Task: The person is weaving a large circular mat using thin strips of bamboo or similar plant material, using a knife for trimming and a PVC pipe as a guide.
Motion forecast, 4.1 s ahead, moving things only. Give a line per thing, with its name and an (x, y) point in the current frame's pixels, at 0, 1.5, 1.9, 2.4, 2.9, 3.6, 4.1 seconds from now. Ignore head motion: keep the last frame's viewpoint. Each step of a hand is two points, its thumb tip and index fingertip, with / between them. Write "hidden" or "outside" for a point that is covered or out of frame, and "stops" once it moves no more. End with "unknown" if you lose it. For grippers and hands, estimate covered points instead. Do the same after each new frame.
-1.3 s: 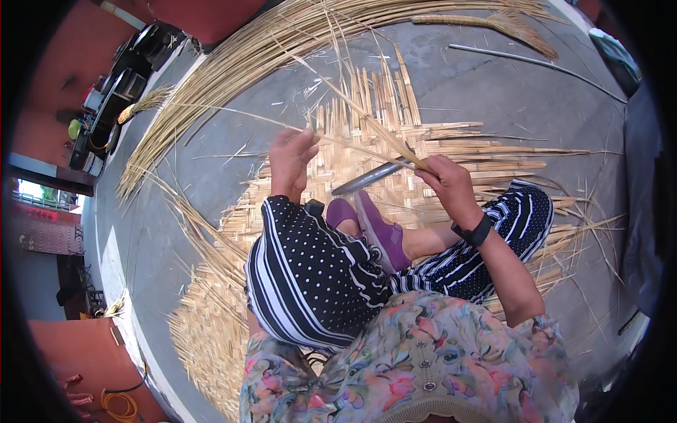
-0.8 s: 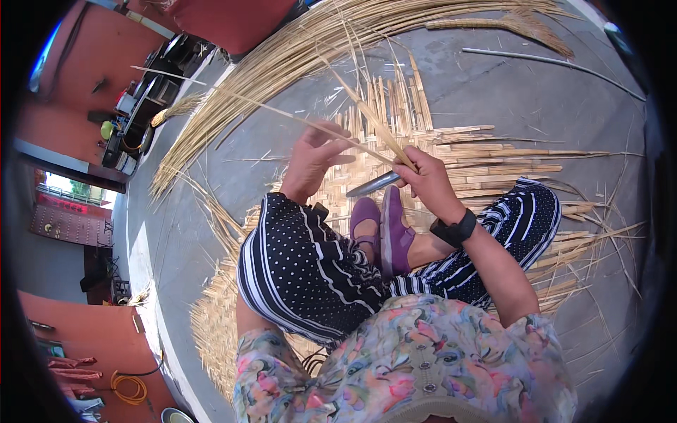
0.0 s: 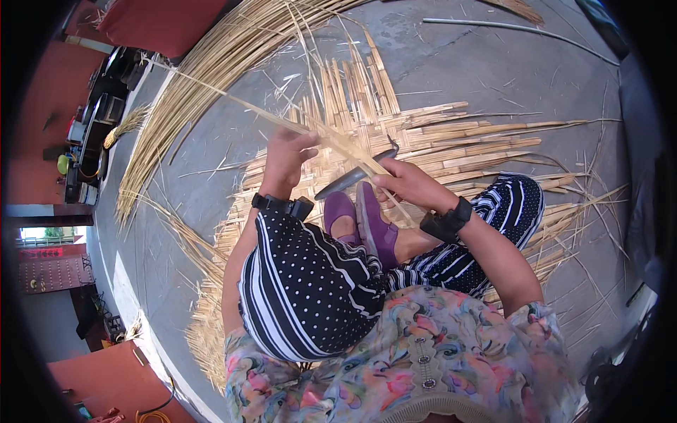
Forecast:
small bunch of long flat bamboo strips: (333, 141) (446, 71) (356, 67) (347, 68) (317, 113) (374, 109) (351, 97)
left hand: (310, 130)/(303, 123) (349, 105)/(348, 97) (350, 93)/(354, 91) (347, 90)/(351, 86) (306, 117)/(304, 109) (368, 115)/(358, 108) (366, 96)/(374, 102)
right hand: (376, 180)/(377, 182) (437, 100)/(431, 100) (371, 87)/(371, 86) (362, 95)/(360, 97) (371, 102)/(374, 100) (406, 93)/(405, 86) (382, 89)/(390, 84)

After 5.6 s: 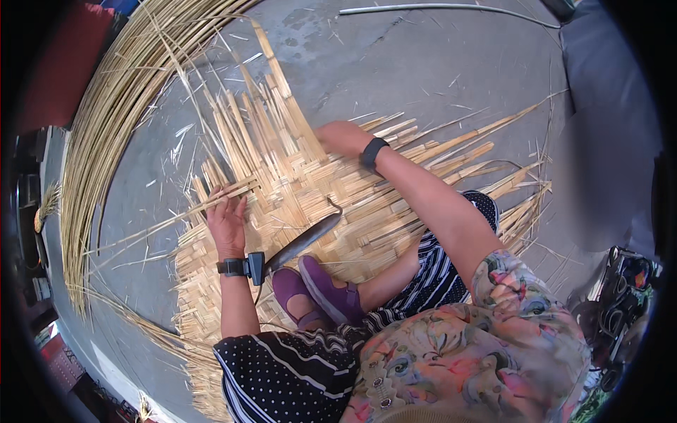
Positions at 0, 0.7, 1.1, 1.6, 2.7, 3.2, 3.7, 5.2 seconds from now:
small bunch of long flat bamboo strips: (235, 190) (229, 191) (220, 191) (223, 187) (216, 208) (223, 195) (219, 205) (229, 152)
left hand: (216, 199)/(216, 187) (234, 182)/(229, 179) (231, 177)/(227, 178) (230, 175)/(228, 177) (207, 215)/(201, 205) (231, 185)/(220, 173) (228, 192)/(223, 178) (235, 178)/(232, 174)
right hand: (315, 148)/(312, 143) (330, 147)/(324, 141) (327, 143)/(323, 138) (322, 136)/(318, 134) (251, 188)/(243, 175) (238, 188)/(239, 180) (238, 189)/(238, 182) (254, 177)/(254, 173)

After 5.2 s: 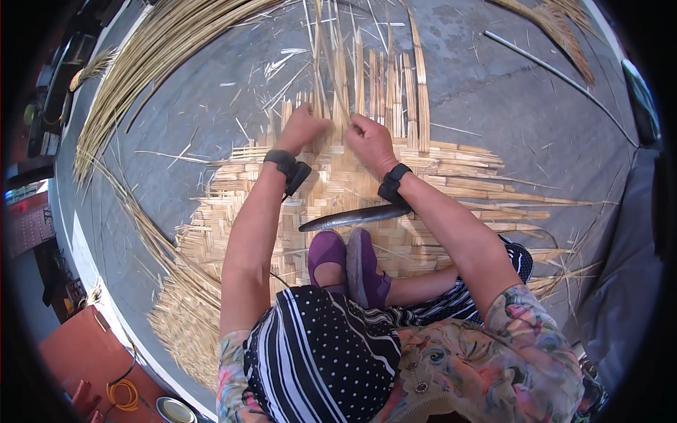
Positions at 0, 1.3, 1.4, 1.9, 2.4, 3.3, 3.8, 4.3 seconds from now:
small bunch of long flat bamboo strips: (336, 95) (267, 154) (273, 158) (303, 106) (303, 108) (274, 137) (289, 143) (320, 144)
left hand: (324, 122)/(321, 117) (275, 128)/(281, 121) (281, 129)/(285, 122) (295, 137)/(293, 125) (294, 138)/(297, 123) (271, 132)/(270, 119) (295, 159)/(277, 135) (338, 168)/(317, 133)
right hand: (350, 132)/(351, 127) (310, 149)/(309, 148) (312, 154)/(312, 151) (314, 140)/(318, 138) (313, 138)/(314, 134) (342, 169)/(341, 137) (348, 187)/(341, 155) (371, 198)/(362, 181)

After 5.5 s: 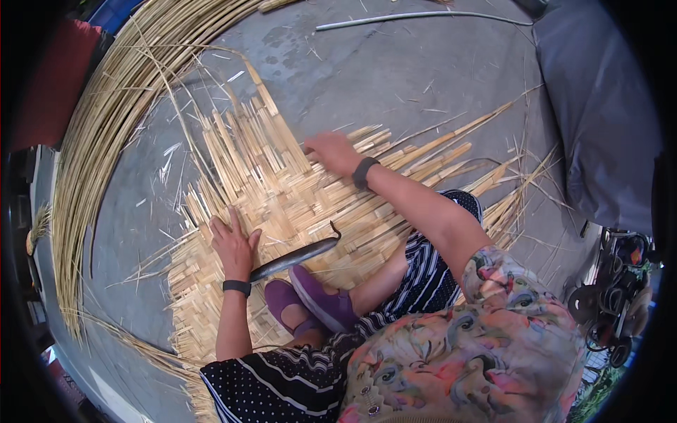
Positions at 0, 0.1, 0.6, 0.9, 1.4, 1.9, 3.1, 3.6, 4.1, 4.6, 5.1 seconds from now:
thin short bamboo strip: hidden hidden hidden hidden hidden hidden (153, 250) (153, 228) (145, 229) (145, 232) (154, 237)
left hand: (258, 231)/(231, 207) (258, 231)/(227, 207) (259, 229)/(231, 199) (260, 229)/(238, 196) (261, 229)/(239, 196) (286, 254)/(268, 236) (187, 224)/(187, 223) (176, 223)/(180, 224) (175, 220)/(173, 217) (189, 214)/(184, 212) (187, 233)/(184, 229)
right hand: (312, 155)/(311, 153) (308, 154)/(307, 151) (312, 150)/(308, 146) (308, 151)/(304, 146) (312, 156)/(308, 150) (292, 202)/(282, 179) (193, 202)/(198, 206) (204, 211)/(201, 208) (203, 211)/(197, 207) (202, 209)/(198, 205) (230, 203)/(222, 189)

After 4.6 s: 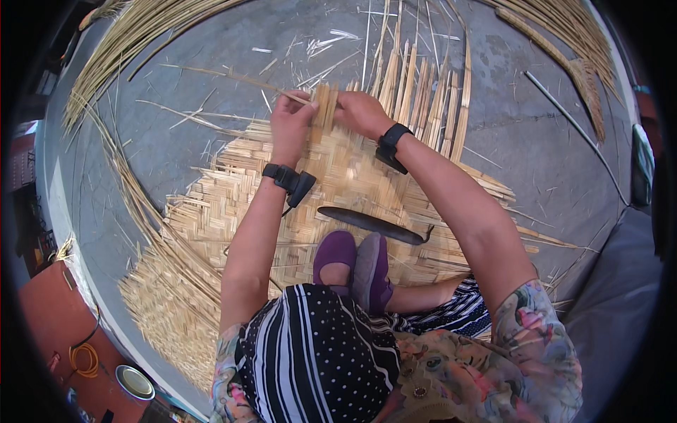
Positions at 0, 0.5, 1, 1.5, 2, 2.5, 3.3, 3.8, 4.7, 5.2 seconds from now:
long dark metal knife: (371, 223) (371, 223) (371, 223) (369, 218) (367, 218) (366, 217) (365, 217) (363, 217) (402, 114) (397, 87)
thin short bamboo strip: (252, 80) (251, 92) (265, 124) hidden hidden hidden hidden hidden hidden hidden
long tapered bamboo strip end: hidden hidden hidden hidden (383, 42) (383, 42) (383, 42) (401, 4) outside outside
left hand: (317, 105)/(312, 98) (290, 117)/(288, 111) (342, 154)/(319, 144) (304, 108)/(299, 102) (326, 123)/(317, 113) (344, 152)/(333, 141) (366, 155)/(348, 142) (365, 105)/(365, 95) (404, 21)/(405, 25) (391, 32)/(394, 36)
right hand: (332, 112)/(329, 104) (371, 134)/(373, 115) (375, 191)/(375, 163) (403, 234)/(404, 215) (402, 232)/(405, 216) (401, 230)/(404, 215) (396, 231)/(400, 213) (394, 232)/(397, 214) (421, 148)/(417, 128) (415, 114)/(411, 95)

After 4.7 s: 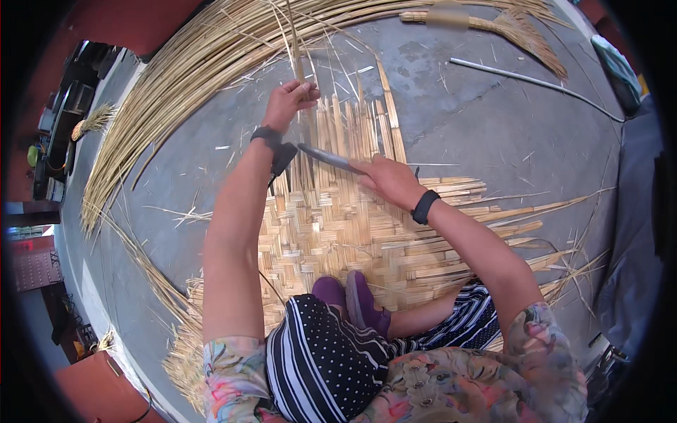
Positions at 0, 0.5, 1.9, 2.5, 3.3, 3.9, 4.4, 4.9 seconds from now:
long dark metal knife: (338, 162) (333, 139) (375, 233) (366, 249) (322, 152) (354, 235) (378, 278) (378, 278)
long tapered bamboo strip end: (295, 48) (282, 41) hidden hidden hidden hidden hidden hidden
narrow pale bamboo strip end: hidden (296, 64) (296, 64) (290, 98) (288, 92) (345, 220) (315, 273) (335, 296)
left hand: (308, 82)/(313, 84) (308, 95)/(314, 96) (293, 135)/(291, 138) (306, 161)/(304, 158) (300, 116)/(305, 117) (317, 228)/(329, 218) (261, 257)/(270, 250) (261, 272)/(276, 264)
right hand: (365, 184)/(356, 168) (356, 155)/(348, 140) (397, 250)/(388, 231) (387, 266)/(378, 248) (340, 168)/(332, 154) (372, 258)/(360, 240) (390, 243)/(387, 230) (384, 240)/(382, 235)

